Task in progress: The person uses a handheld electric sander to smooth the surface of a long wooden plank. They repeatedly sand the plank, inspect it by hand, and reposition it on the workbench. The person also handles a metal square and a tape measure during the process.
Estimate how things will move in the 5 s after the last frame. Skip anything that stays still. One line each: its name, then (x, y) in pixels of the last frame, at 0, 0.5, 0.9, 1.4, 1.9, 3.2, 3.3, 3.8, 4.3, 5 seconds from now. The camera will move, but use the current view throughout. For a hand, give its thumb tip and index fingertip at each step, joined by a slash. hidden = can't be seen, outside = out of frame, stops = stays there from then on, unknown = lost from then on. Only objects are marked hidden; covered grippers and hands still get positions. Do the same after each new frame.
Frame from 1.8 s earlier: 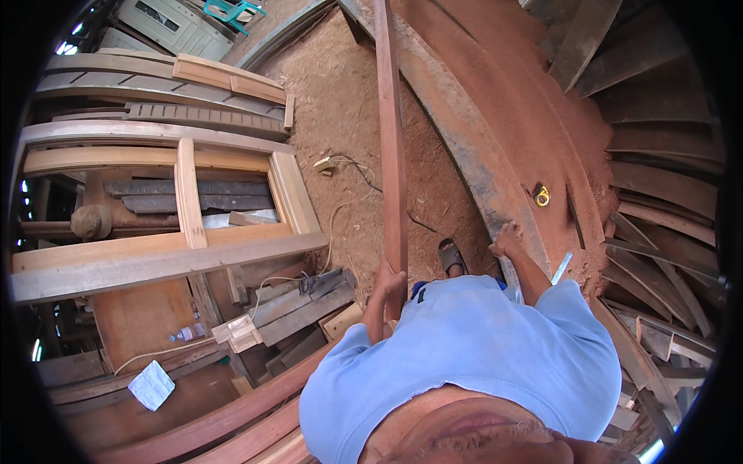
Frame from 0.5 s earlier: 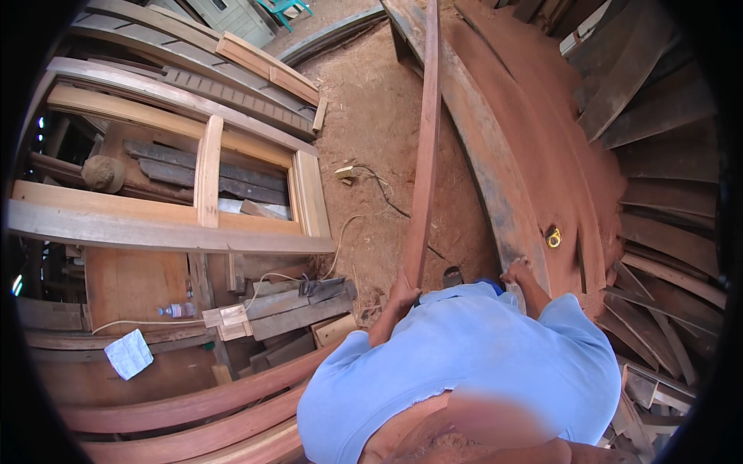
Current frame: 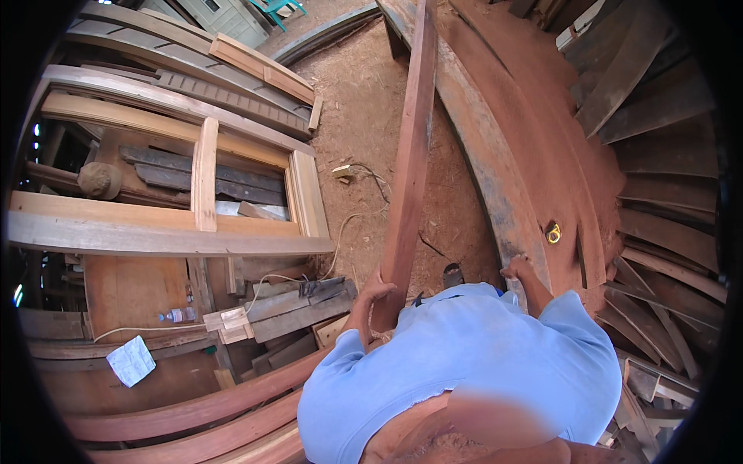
long reddish wooden plank: (413, 151) (416, 152) (416, 156) (415, 153) (419, 159) (539, 262) (577, 274) (600, 239) (620, 242) (605, 283)
left hand: (394, 286)/(388, 263) (410, 268)/(405, 266) (407, 266)/(406, 266) (409, 267)/(406, 266) (414, 267)/(408, 267) (485, 336)/(517, 272) (508, 343)/(558, 264) (550, 327)/(607, 230) (550, 311)/(598, 230) (469, 312)/(523, 211)
right hand: (501, 272)/(513, 262) (502, 271)/(517, 260) (500, 270)/(514, 262) (499, 269)/(517, 254) (498, 275)/(518, 253) (599, 383)/(570, 313) (632, 367)/(602, 310) (698, 329)/(681, 246) (692, 334)/(679, 261) (651, 406)/(611, 316)

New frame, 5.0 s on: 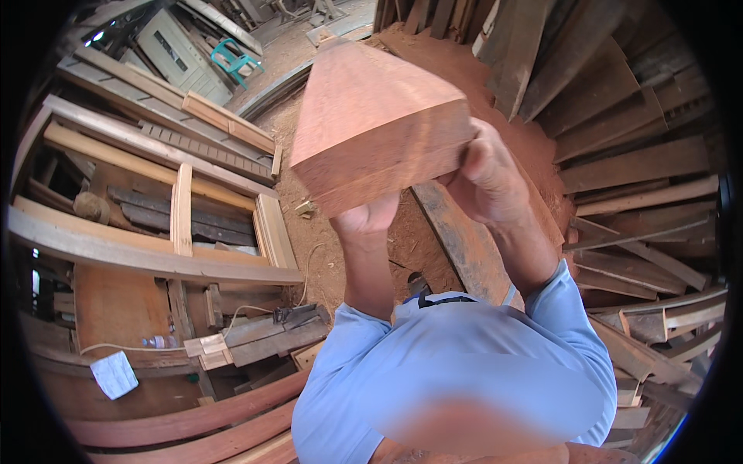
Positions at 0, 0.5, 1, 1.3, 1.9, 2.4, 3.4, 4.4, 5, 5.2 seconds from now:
long reddish wooden plank: (366, 102) (367, 108) (369, 110) (386, 130) (393, 166) (365, 171) (351, 155) (367, 138) (399, 94) (400, 89)
left hand: (307, 162)/(344, 114) (300, 168)/(336, 114) (304, 182)/(342, 131) (336, 215)/(362, 170) (435, 273)/(428, 267) (372, 294)/(356, 286) (326, 287)/(309, 280) (307, 245)/(307, 251) (360, 158)/(360, 168) (361, 158)/(361, 169)
right hand: (489, 152)/(415, 135) (469, 165)/(396, 137) (475, 175)/(412, 149) (493, 214)/(430, 176) (446, 290)/(456, 283) (470, 274)/(480, 265) (451, 227)/(463, 228) (402, 139)/(412, 145) (396, 83)/(409, 92) (397, 72)/(410, 84)

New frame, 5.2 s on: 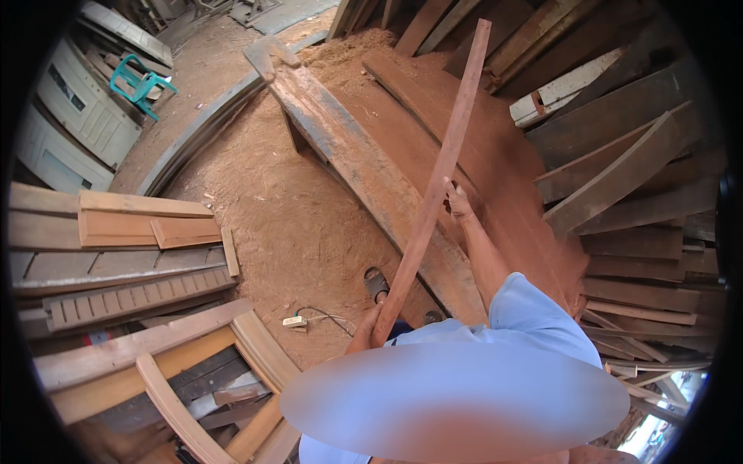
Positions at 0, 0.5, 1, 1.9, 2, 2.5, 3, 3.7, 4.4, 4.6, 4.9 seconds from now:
long reddish wooden plank: (434, 195) (457, 207) (468, 231) (495, 230) (498, 231) (498, 269) (447, 285) (457, 284) (461, 300) (473, 308) (478, 311)
left hand: (390, 303)/(384, 306) (382, 297)/(374, 298) (366, 311)/(356, 306) (369, 297)/(361, 286) (370, 288)/(363, 276) (375, 249)/(373, 238) (355, 219)/(357, 208) (402, 220)/(408, 212) (465, 299)/(479, 286) (478, 326)/(497, 308) (477, 327)/(492, 314)
right hand: (443, 179)/(447, 184) (469, 187)/(472, 183) (480, 229)/(486, 224) (512, 253)/(522, 237) (514, 247)/(527, 236) (507, 267)/(506, 268) (483, 303)/(475, 306) (486, 314)/(468, 316) (476, 316)/(466, 313) (460, 334)/(455, 333) (445, 396)/(439, 396)

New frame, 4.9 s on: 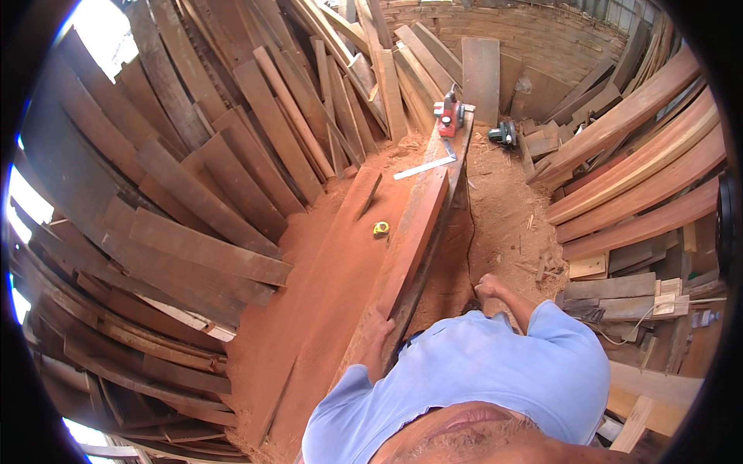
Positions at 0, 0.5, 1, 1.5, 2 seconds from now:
long reddish wooden plank: (376, 331) (388, 325) (411, 242) (404, 269) (394, 290)
left hand: (391, 320)/(374, 310) (395, 271)/(379, 273) (437, 216)/(419, 205) (436, 229)/(415, 224) (456, 211)/(449, 227)
right hand: (476, 287)/(482, 287) (481, 247)/(484, 250) (473, 197)/(476, 201) (445, 178)/(448, 178) (446, 186)/(423, 187)

